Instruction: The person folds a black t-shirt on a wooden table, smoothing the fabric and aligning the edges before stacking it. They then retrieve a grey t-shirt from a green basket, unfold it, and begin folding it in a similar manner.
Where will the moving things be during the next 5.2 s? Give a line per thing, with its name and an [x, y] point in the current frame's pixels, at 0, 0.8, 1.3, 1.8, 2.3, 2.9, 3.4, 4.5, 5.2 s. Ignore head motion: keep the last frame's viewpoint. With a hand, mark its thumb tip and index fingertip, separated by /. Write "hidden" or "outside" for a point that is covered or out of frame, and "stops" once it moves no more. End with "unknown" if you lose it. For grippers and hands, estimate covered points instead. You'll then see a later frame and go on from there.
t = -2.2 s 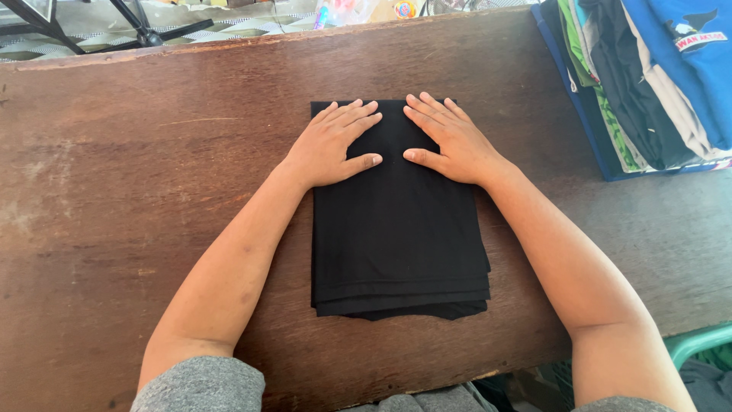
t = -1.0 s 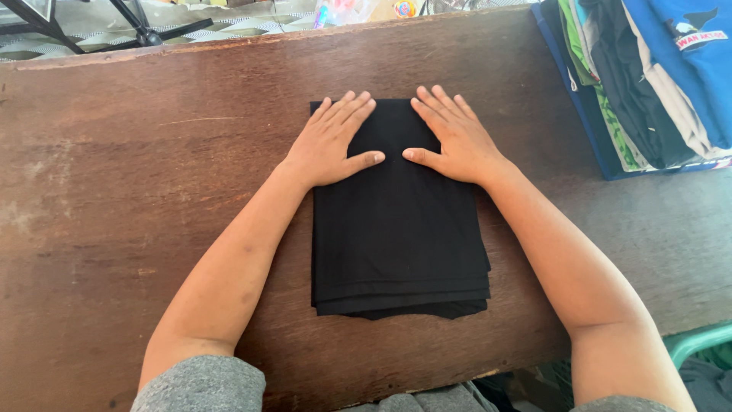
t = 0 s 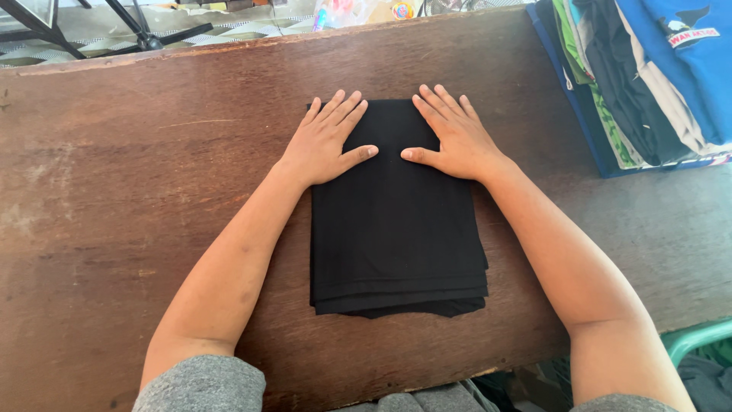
right hand: [404, 155]/[417, 97] [408, 150]/[406, 103] [408, 149]/[405, 105] [407, 150]/[405, 105] [406, 149]/[404, 105] [407, 150]/[409, 103] [410, 149]/[435, 91] [457, 312]/[447, 236] [453, 320]/[435, 235]

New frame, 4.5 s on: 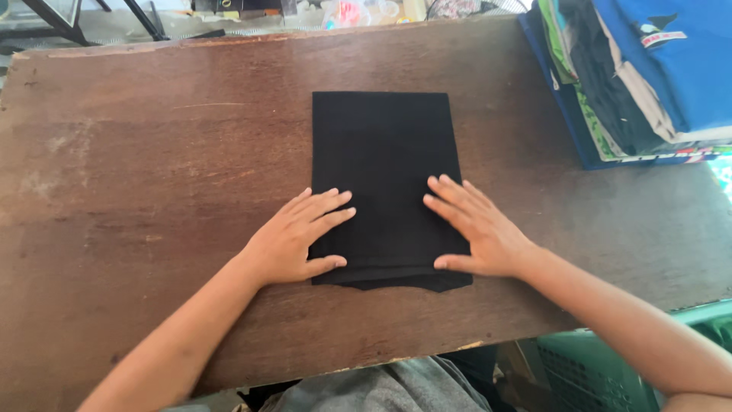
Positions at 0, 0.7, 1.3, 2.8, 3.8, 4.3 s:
black t-shirt: [385, 190] [385, 190] [391, 166] [390, 164] [381, 165] [382, 163]
left hand: [344, 260]/[351, 209] [325, 288]/[349, 203] [338, 242]/[340, 204] [290, 62]/[280, 41] [314, 111]/[303, 100] [348, 158]/[344, 107]
right hand: [435, 263]/[428, 195] [432, 272]/[418, 196] [457, 227]/[453, 197] [477, 51]/[482, 23] [434, 92]/[437, 87] [397, 142]/[394, 102]

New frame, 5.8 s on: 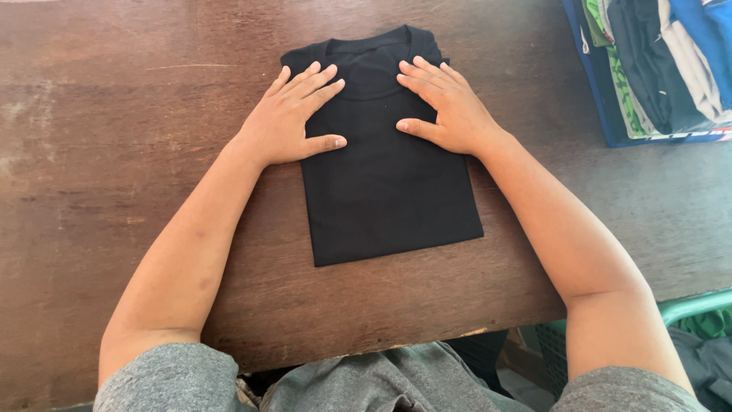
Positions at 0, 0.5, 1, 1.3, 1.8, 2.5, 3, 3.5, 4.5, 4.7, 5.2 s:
left hand: [344, 145]/[339, 83] [344, 145]/[339, 82] [345, 146]/[340, 82] [344, 145]/[340, 82] [344, 146]/[340, 81] [345, 144]/[342, 81] [347, 144]/[343, 80] [346, 144]/[343, 80] [347, 141]/[341, 79] [326, 112]/[306, 83] [322, 156]/[296, 157]

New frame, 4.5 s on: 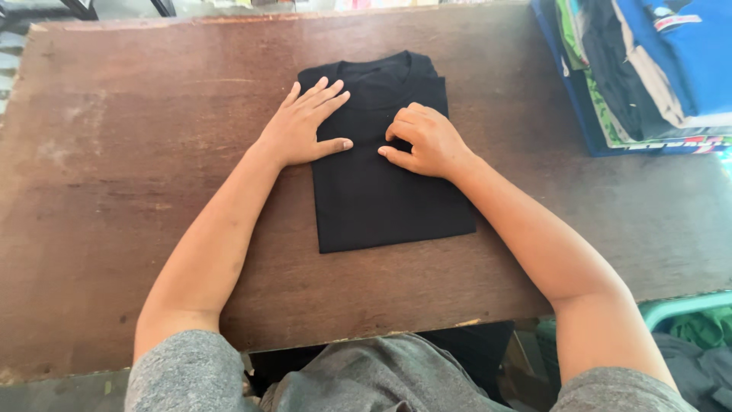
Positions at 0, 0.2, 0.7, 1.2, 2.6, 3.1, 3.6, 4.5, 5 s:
black t-shirt: [385, 154] [385, 154] [382, 165] [380, 167] hidden [693, 63] outside outside [698, 12]
left hand: [349, 147]/[344, 93] [330, 119]/[313, 95] [325, 158]/[303, 160] [332, 168]/[313, 166] unknown
right hand: [383, 151]/[394, 138] [405, 118]/[423, 110] [422, 147]/[456, 150] [427, 161]/[455, 154] unknown

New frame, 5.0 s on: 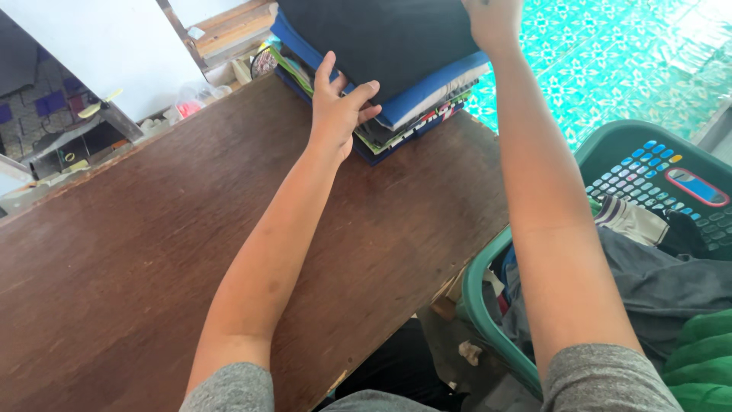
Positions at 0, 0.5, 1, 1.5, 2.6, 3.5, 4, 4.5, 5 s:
black t-shirt: [383, 34] [385, 44] [368, 78] stops
grey t-shirt: [652, 286] [652, 286] [652, 286] [652, 286] [573, 290] [271, 275] [185, 290] [181, 295] [180, 295]
left hand: [376, 87]/[330, 57] [393, 101]/[360, 73] [413, 158]/[408, 185] [561, 317]/[560, 300] [536, 229]/[540, 225] [90, 290]/[83, 287] [166, 318]/[133, 289] [156, 305]/[144, 293] [161, 310]/[140, 289]
right hand: outside [475, 12]/[481, 15] [524, 133]/[529, 116] [630, 305]/[650, 276] [600, 308]/[631, 235] [318, 188]/[316, 171] [178, 257]/[142, 233] [182, 265]/[145, 240] [180, 265]/[146, 239]

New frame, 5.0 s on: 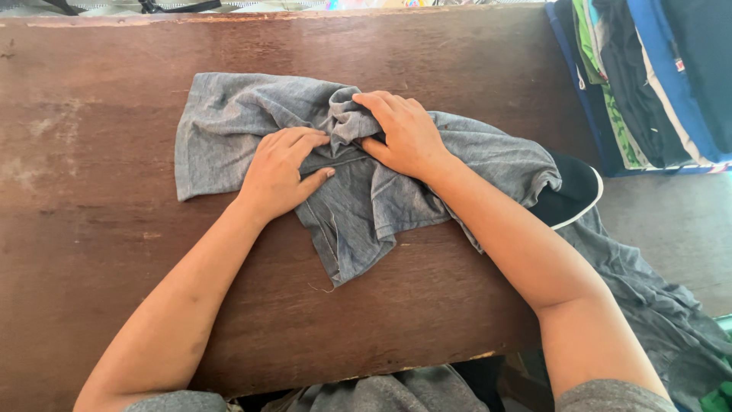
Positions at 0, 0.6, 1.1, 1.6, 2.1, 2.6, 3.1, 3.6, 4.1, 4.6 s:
grey t-shirt: [349, 169] [350, 168] [362, 171] [385, 188] [383, 183] [378, 186] [369, 161] [384, 163] [384, 161] [376, 162]
left hand: [329, 173]/[325, 142] [318, 170]/[324, 146] [284, 131]/[295, 117] [343, 199]/[320, 156] [339, 180]/[324, 150] [337, 194]/[320, 164] [342, 194]/[338, 166] [347, 228]/[344, 153] [345, 227]/[345, 159] [306, 265]/[328, 170]
right hand: [363, 141]/[357, 97] [365, 138]/[359, 93] [452, 213]/[477, 181] [584, 149]/[575, 150] [496, 211]/[518, 169] [541, 197]/[533, 182] [417, 130]/[436, 116] [518, 163]/[528, 151] unknown

